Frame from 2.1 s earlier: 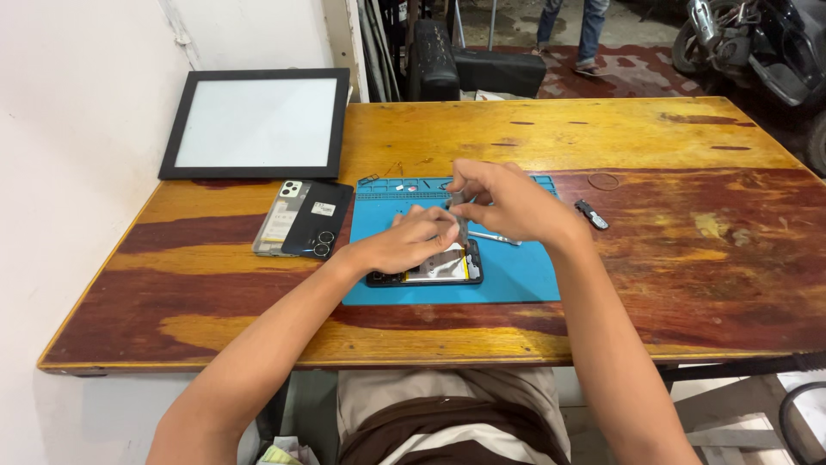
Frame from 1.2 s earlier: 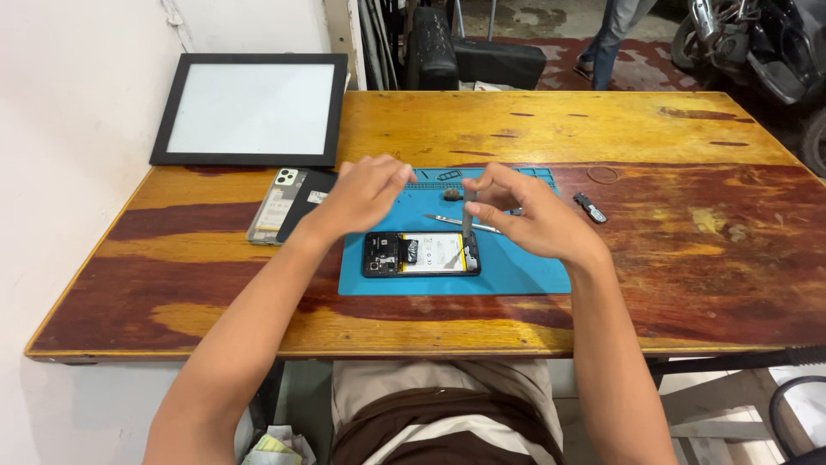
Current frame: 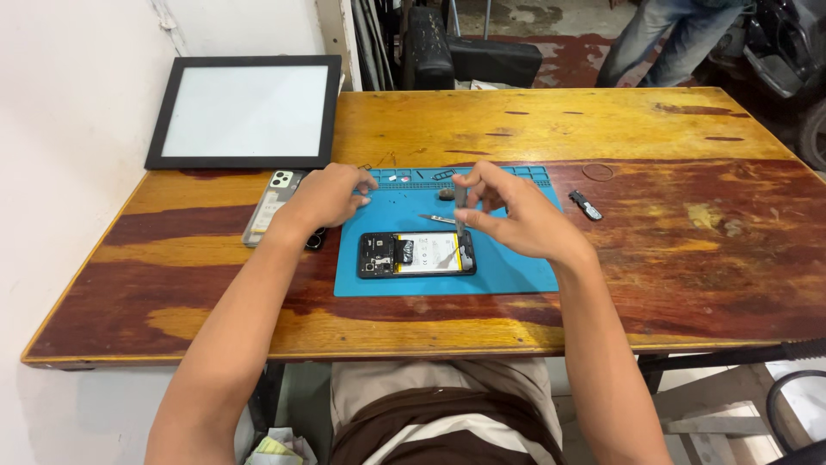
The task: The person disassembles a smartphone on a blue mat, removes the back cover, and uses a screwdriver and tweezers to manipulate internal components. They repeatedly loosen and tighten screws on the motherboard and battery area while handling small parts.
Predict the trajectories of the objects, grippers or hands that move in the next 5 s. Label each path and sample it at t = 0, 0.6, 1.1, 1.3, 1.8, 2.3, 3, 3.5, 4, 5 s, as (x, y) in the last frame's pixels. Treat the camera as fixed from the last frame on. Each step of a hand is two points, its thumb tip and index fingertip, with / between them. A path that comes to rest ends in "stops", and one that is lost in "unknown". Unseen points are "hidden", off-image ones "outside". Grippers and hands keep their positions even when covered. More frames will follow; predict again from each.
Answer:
gray precision screwdriver: (460, 207) (461, 163) (464, 144) (458, 153) (456, 152) (444, 150) (442, 151) (442, 152) (444, 150) (457, 178)
left hand: (366, 202)/(372, 187) (389, 202)/(387, 198) (392, 177)/(388, 182) (407, 186)/(402, 191) (413, 182)/(408, 192) (399, 169)/(401, 189) (400, 170)/(405, 192) (400, 171)/(405, 192) (405, 168)/(407, 190) (425, 284)/(439, 227)
right hand: (462, 220)/(472, 197) (463, 168)/(466, 137) (464, 145)/(475, 116) (457, 155)/(467, 125) (456, 152)/(467, 123) (449, 152)/(472, 135) (443, 154)/(466, 140) (442, 156)/(465, 143) (445, 151)/(469, 135) (454, 172)/(452, 146)

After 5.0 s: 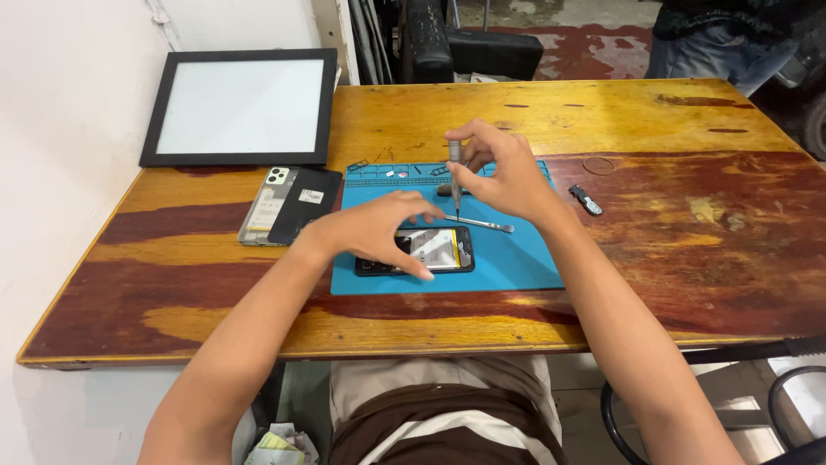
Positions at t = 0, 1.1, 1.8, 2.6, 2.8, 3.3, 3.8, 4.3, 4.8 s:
gray precision screwdriver: (456, 172) (451, 176) (450, 178) (450, 184) (453, 185) (451, 184) (449, 183) (449, 181) (457, 146)
left hand: (424, 279)/(438, 222) (420, 269)/(423, 224) (420, 268)/(423, 224) (354, 177)/(356, 169) (361, 187)/(361, 174) (391, 197)/(389, 192) (389, 157)/(383, 163) (413, 201)/(406, 203) (416, 180)/(418, 188)
right hand: (453, 166)/(450, 139) (451, 170)/(448, 147) (450, 173)/(449, 151) (455, 180)/(453, 163) (452, 182)/(456, 167) (456, 195)/(450, 163) (446, 190)/(447, 165) (445, 185)/(446, 156) (457, 151)/(468, 120)

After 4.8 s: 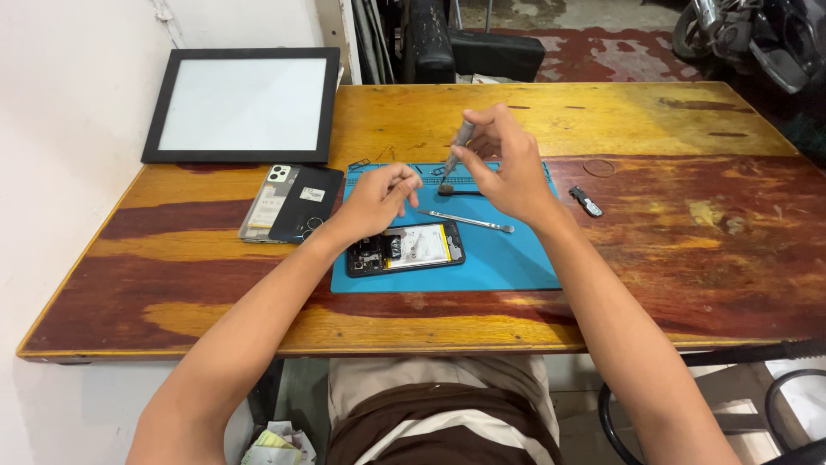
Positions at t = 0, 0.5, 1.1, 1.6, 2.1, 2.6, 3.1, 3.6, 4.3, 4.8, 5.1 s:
gray precision screwdriver: (458, 146) (456, 144) (448, 148) (450, 148) (457, 158) (455, 206) (454, 210) (465, 216) (474, 219) stops
left hand: (417, 180)/(419, 187) (409, 170)/(415, 187) (412, 170)/(418, 189) (416, 171)/(420, 190) (437, 197)/(441, 211) (448, 300)/(460, 260) (451, 298)/(458, 260) (411, 204)/(427, 194) (397, 187)/(399, 181) (397, 175)/(392, 176) (402, 170)/(390, 181)
right hand: (458, 151)/(469, 120) (453, 149)/(476, 127) (450, 153)/(472, 134) (451, 153)/(471, 133) (455, 156)/(468, 128) (455, 205)/(450, 180) (453, 209)/(449, 186) (465, 231)/(468, 194) (463, 237)/(478, 196) stops

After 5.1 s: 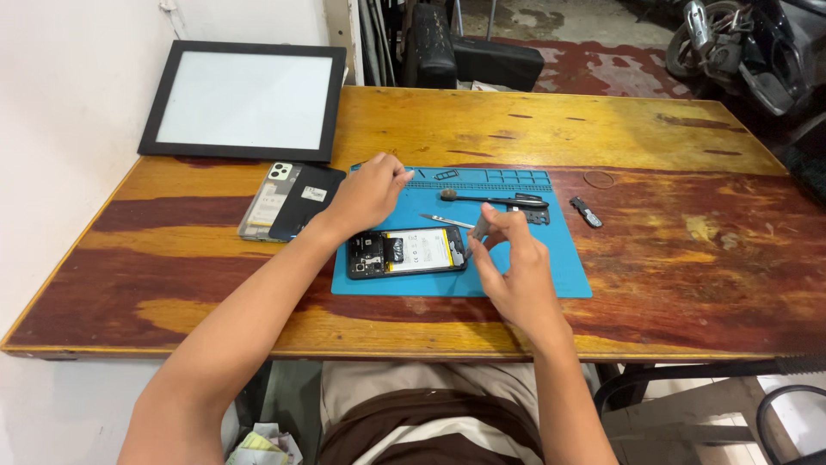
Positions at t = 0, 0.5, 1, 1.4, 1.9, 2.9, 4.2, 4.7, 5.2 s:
gray precision screwdriver: (480, 230) (477, 134) (453, 158) (452, 157) (452, 157) (454, 182) (451, 186) stops
left hand: (408, 174)/(395, 184) (422, 166)/(424, 190) (422, 169)/(427, 191) (422, 170)/(428, 191) (422, 169)/(427, 193) (418, 165)/(434, 184) (415, 163)/(434, 187) (415, 164)/(433, 188) (417, 180)/(419, 180)
right hand: (470, 240)/(483, 209) (471, 140)/(493, 104) (451, 162)/(476, 138) (449, 163)/(474, 139) (449, 162)/(473, 138) (450, 183)/(458, 152) (452, 183)/(464, 170) (449, 191)/(459, 170) (444, 194)/(455, 169)

